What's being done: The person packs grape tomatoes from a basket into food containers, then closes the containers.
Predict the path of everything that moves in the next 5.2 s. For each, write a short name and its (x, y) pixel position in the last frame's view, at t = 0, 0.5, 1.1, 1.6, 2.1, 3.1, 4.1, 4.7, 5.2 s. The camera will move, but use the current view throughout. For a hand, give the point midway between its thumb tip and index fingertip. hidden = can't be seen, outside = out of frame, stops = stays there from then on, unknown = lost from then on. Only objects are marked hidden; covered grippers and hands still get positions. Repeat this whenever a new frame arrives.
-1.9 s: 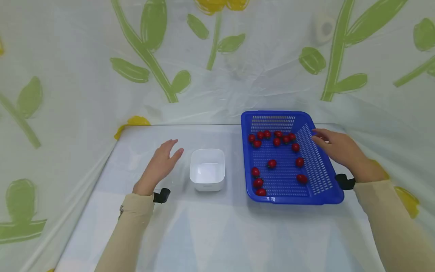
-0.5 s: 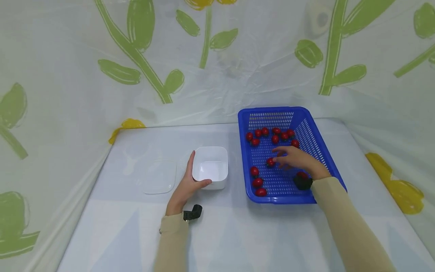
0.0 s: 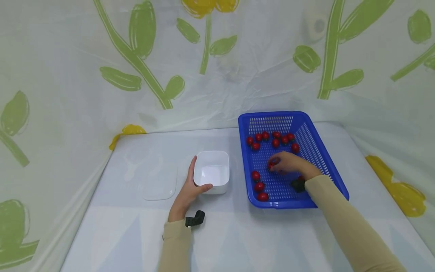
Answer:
red grape tomato: (272, 165) (270, 162) (268, 154) (255, 154) (233, 159) (215, 176) hidden (219, 182) (219, 182)
right hand: (269, 167) (267, 168) (264, 155) (254, 153) (232, 159) (212, 179) (211, 186) (211, 180) (211, 180)

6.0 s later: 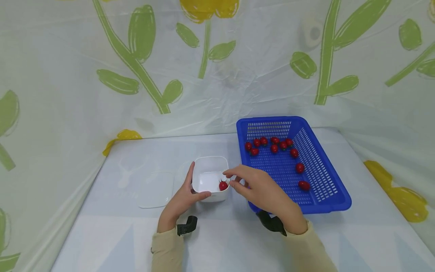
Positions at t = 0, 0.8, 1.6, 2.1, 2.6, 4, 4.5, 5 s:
red grape tomato: (275, 148) (275, 148) (275, 148) (273, 148) (275, 154) (257, 154) (249, 160) (245, 160)
right hand: (225, 181) (256, 157) (272, 148) (273, 151) (272, 157) (254, 155) (246, 158) (242, 160)

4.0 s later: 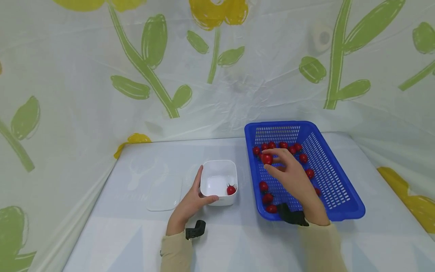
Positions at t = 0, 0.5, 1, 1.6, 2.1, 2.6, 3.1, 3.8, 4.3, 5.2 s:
red grape tomato: (266, 159) (257, 164) (254, 165) (235, 173) (230, 178) (231, 179) (230, 183) (209, 192) stops
right hand: (263, 159) (255, 162) (251, 164) (231, 173) (225, 180) (227, 181) (228, 184) (225, 182) (221, 187) (252, 159)

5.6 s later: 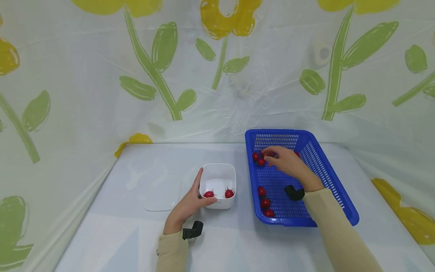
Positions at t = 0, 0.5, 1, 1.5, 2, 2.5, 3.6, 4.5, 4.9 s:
red grape tomato: (261, 162) (261, 162) (260, 162) (261, 164) (266, 162) (268, 157) (258, 173) (245, 171) (226, 179)
right hand: (262, 156) (264, 160) (260, 162) (259, 168) (261, 168) (262, 160) (256, 172) (242, 171) (222, 179)

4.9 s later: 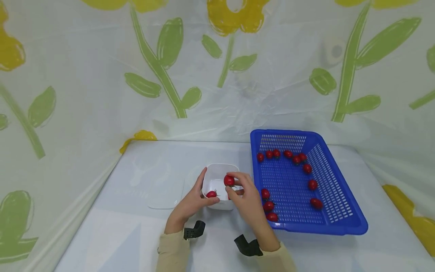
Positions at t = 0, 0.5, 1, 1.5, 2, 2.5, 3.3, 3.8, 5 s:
red grape tomato: (229, 181) (223, 184) (222, 187) (221, 190) (220, 192) stops
right hand: (226, 181) (219, 186) (217, 190) (217, 190) (216, 189) (218, 191) (235, 188) (256, 179) (298, 165)

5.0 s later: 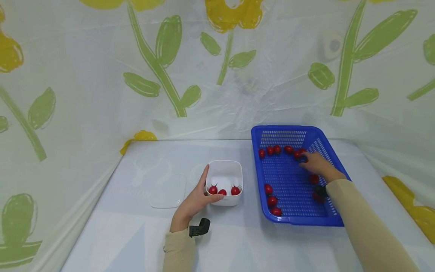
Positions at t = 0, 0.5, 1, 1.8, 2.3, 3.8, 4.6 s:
red grape tomato: hidden (305, 165) (299, 159) (276, 162) (254, 168) (229, 181) (227, 188)
right hand: (300, 161) (303, 168) (295, 160) (274, 162) (253, 169) (225, 182) (225, 183)

